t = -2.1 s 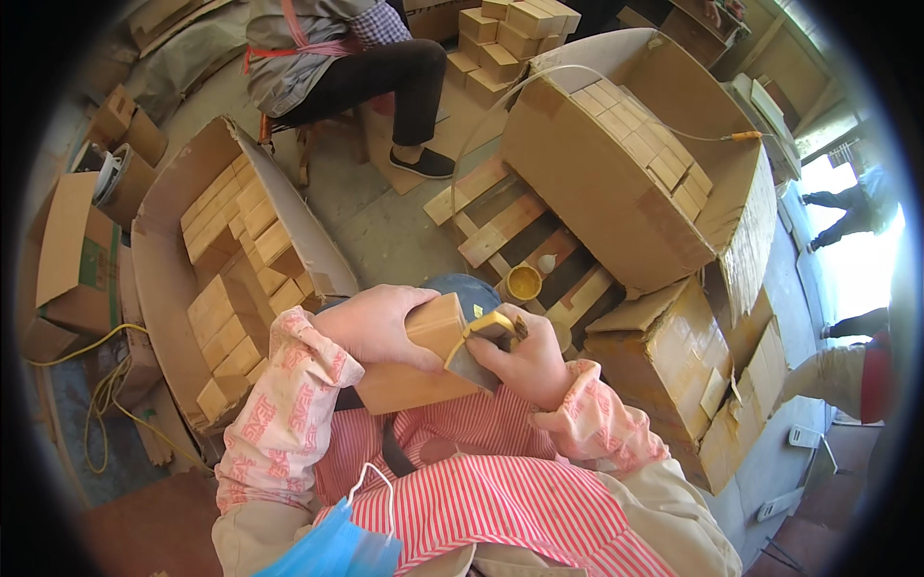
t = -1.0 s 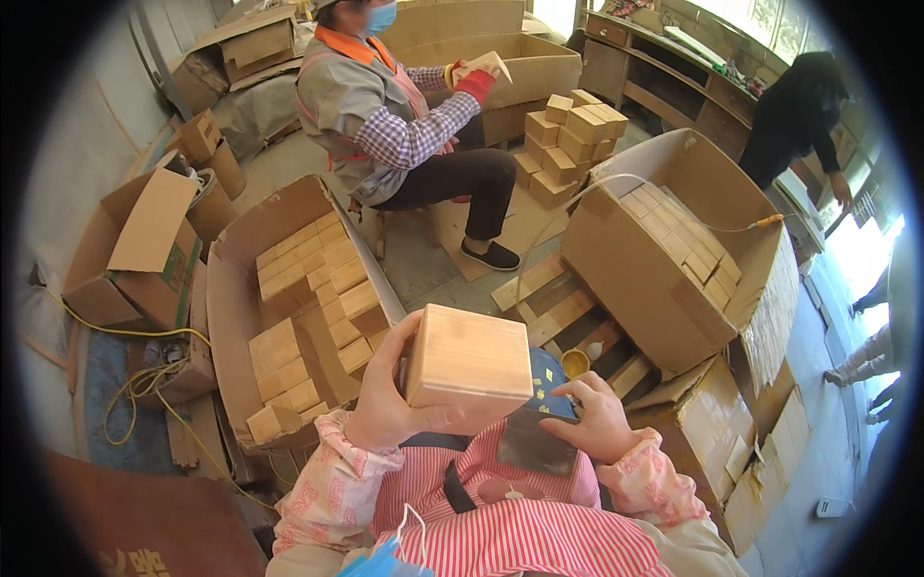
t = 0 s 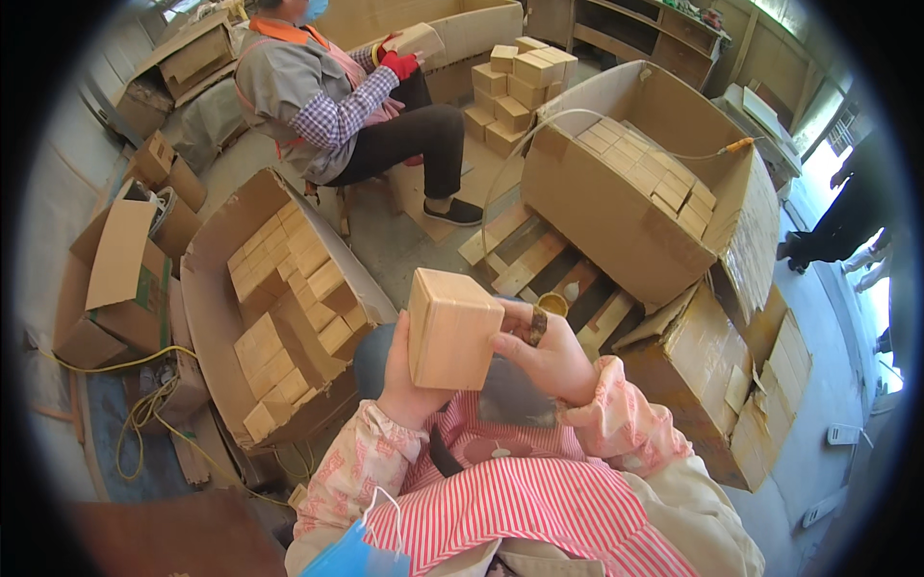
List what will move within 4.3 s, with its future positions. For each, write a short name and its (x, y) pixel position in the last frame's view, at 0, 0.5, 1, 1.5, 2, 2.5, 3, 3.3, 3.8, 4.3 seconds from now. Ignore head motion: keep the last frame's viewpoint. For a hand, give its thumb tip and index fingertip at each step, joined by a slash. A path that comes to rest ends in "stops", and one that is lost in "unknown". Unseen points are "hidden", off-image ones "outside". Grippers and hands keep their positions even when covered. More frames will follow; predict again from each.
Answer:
wooden box: (452, 329) (436, 327) (493, 380) (575, 350) (616, 409) (684, 417) (685, 469) (672, 463) (656, 466) (650, 469)
left hand: (402, 311)/(456, 301) (381, 311)/(414, 293) (474, 413)/(461, 385) (462, 382)/(448, 328) (434, 347)/(412, 302) (442, 331)/(429, 281) (426, 328)/(444, 293) (427, 338)/(442, 295) (427, 349)/(433, 288) (438, 364)/(440, 290)
right hand: (490, 339)/(483, 299) (496, 326)/(486, 318) (521, 280)/(469, 306) (515, 295)/(501, 267) (489, 330)/(493, 256) (499, 334)/(502, 267) (509, 375)/(489, 301) (505, 378)/(493, 304) (491, 388)/(481, 308) (482, 399)/(471, 317)

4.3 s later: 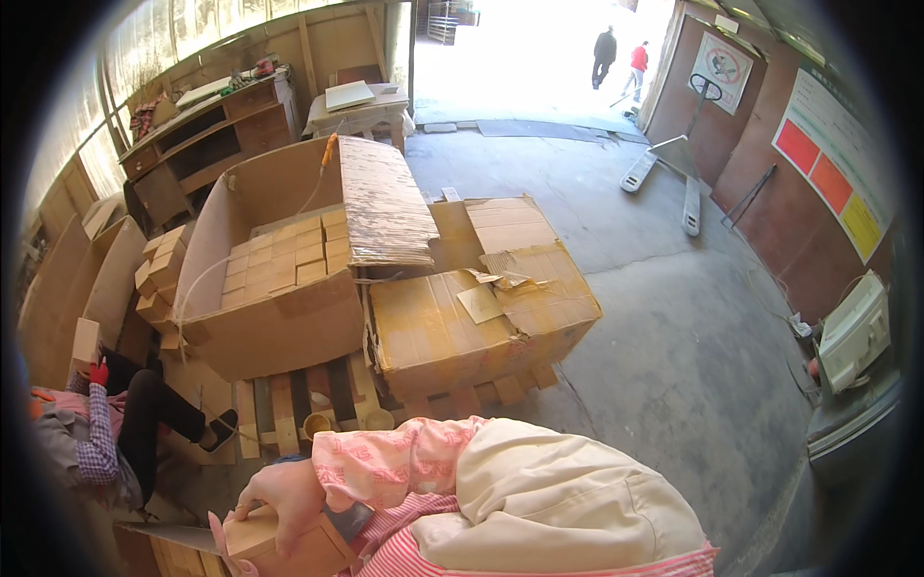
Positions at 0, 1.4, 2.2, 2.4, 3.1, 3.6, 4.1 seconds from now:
wooden box: (286, 545) hidden outside outside outside stops
wooden box: (219, 563) (219, 563) (219, 563) (219, 563) (219, 563) (203, 563) outside
small knife with dark handle: hidden (254, 484) (248, 485) (248, 487) (252, 491) (258, 496) (262, 504)
right hand: (294, 554)/(245, 515) (257, 510)/(257, 511) (256, 509)/(256, 510) (256, 510)/(256, 511) (259, 515)/(257, 516) (260, 523)/(259, 524) (256, 528)/(257, 530)

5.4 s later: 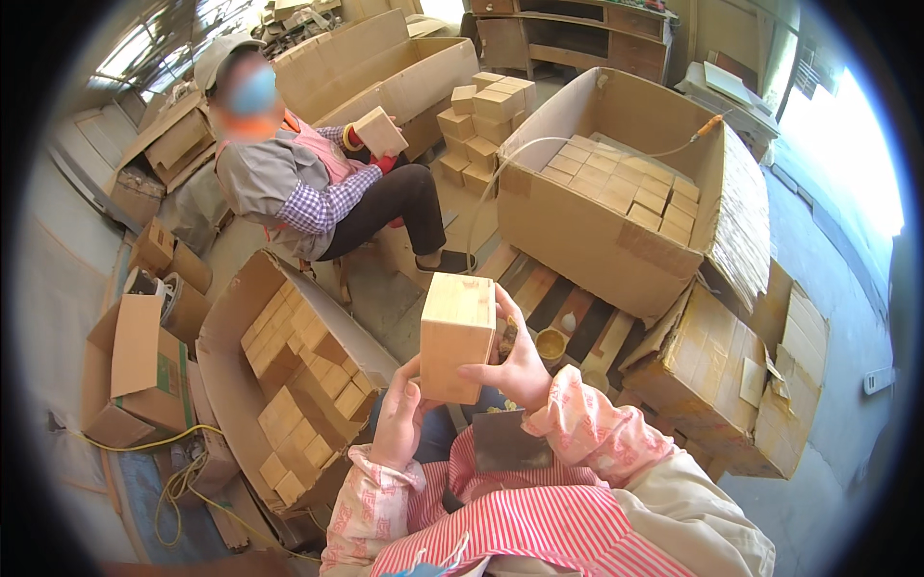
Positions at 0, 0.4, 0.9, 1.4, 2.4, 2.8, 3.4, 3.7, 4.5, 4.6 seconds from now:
wooden box: (458, 336) (451, 348) (444, 396) (446, 408) (447, 411) (449, 403) (452, 399) (451, 403) (432, 415) (429, 416)
small knife with dark handle: (507, 339) (499, 363) (506, 386) (512, 408) (509, 411) (520, 412) (506, 408) (546, 378) (592, 387) (591, 385)
left hand: (409, 385)/(424, 354) (398, 370)/(413, 353) (394, 373)/(416, 360) (423, 383)/(440, 371) (419, 393)/(429, 374) (419, 383)/(432, 367) (416, 368)/(453, 364) (414, 371)/(450, 368) (391, 383)/(423, 381) (388, 384)/(420, 383)
right hand: (462, 370)/(491, 286) (458, 405)/(479, 303) (467, 441)/(462, 346) (492, 432)/(486, 383) (521, 426)/(515, 420) (523, 423)/(516, 418) (516, 420)/(509, 415) (545, 385)/(535, 383) (594, 394)/(592, 381) (595, 394)/(592, 382)

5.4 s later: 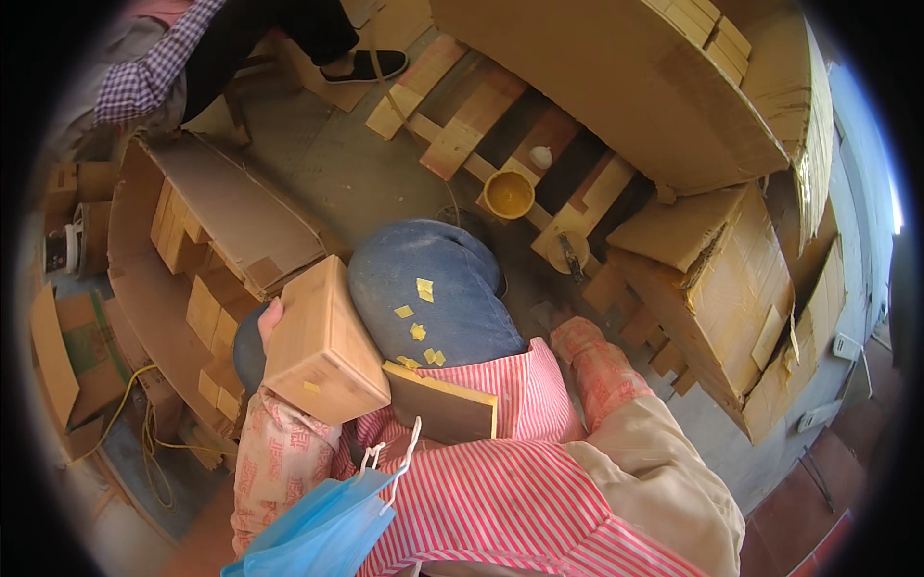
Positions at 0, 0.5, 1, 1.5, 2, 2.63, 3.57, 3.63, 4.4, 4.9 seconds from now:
wooden box: (323, 343) (357, 321) (382, 295) (372, 304) (374, 306) (361, 297) (369, 294) (372, 291) (364, 297) (361, 301)
gray sandpaper sheet: hidden hidden (643, 333) (347, 386) (371, 401) (331, 359) (350, 367) (350, 359) (341, 373) (332, 361)
left hand: (267, 293)/(319, 276) (296, 280)/(348, 265) (315, 264)/(373, 248) (313, 267)/(375, 252) (313, 269)/(372, 252) (313, 273)/(373, 258) (312, 268)/(370, 248) (312, 268)/(373, 247) (308, 273)/(366, 257) (312, 274)/(366, 261)
right hand: (544, 331)/(549, 320) (565, 308)/(578, 301) (619, 349)/(611, 305) (354, 412)/(349, 391) (388, 422)/(333, 377) (352, 385)/(307, 346) (360, 375)/(315, 339) (366, 374)/(323, 337) (352, 382)/(307, 348) (353, 384)/(310, 355)

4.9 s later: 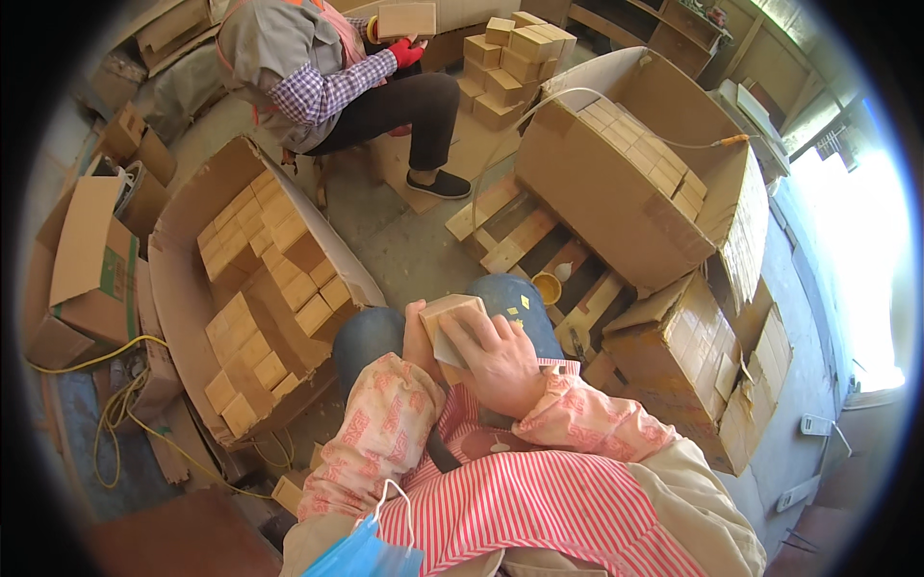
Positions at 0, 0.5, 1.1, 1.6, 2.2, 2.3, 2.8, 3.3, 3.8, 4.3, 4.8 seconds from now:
gray sandpaper sheet: (453, 342) (481, 311) (478, 342) (456, 361) (491, 326) (476, 336) (454, 317) (458, 328) (461, 346) (454, 316) (483, 327)
right hand: (455, 371)/(446, 328) (471, 337)/(461, 301) (487, 357)/(461, 322) (468, 367)/(441, 337) (490, 360)/(489, 334) (475, 364)/(464, 335) (467, 359)/(446, 327) (467, 358)/(445, 326) (462, 359)/(436, 328) (470, 353)/(445, 320) (478, 346)/(459, 329)

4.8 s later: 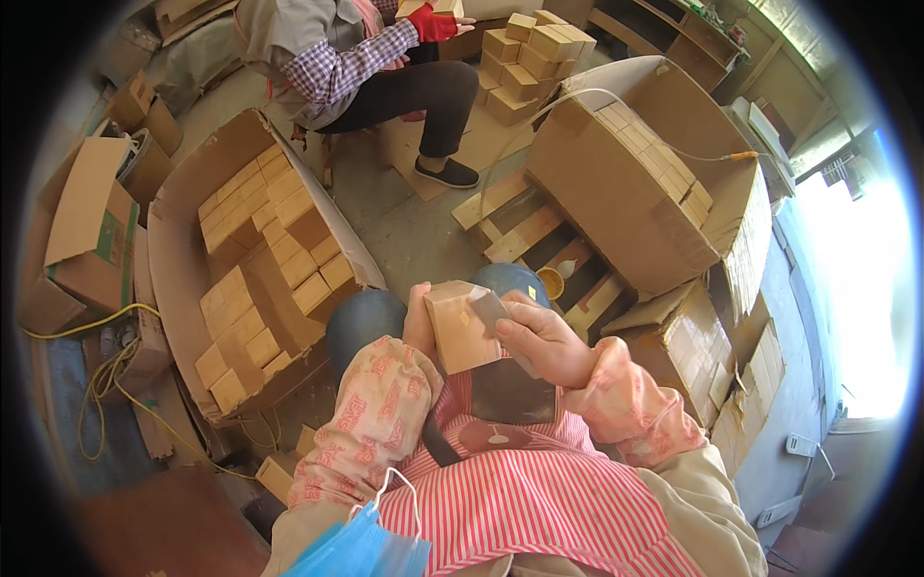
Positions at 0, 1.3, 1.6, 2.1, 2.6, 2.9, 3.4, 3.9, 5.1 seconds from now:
wooden box: (463, 326) (465, 328) (463, 329) (454, 316) (436, 265) (435, 236) (445, 237) (418, 248) (446, 227)
gray sandpaper sheet: (489, 313) (486, 256) (462, 250) (525, 253) (498, 317) (482, 255) (474, 260) (467, 264) (493, 247)
left hand: (426, 282)/(470, 289) (430, 282)/(479, 294) (434, 283)/(465, 282) (422, 279)/(436, 268) (405, 239)/(395, 194) (375, 210)/(395, 192) (389, 216)/(415, 204) (388, 240)/(389, 203) (461, 288)/(414, 212)
right hand: (483, 333)/(465, 314) (487, 300)/(466, 285) (465, 244)/(440, 242) (519, 250)/(505, 236) (478, 260)/(446, 265) (466, 281)/(453, 224) (453, 297)/(455, 221) (447, 292)/(459, 227) (476, 241)/(453, 232)

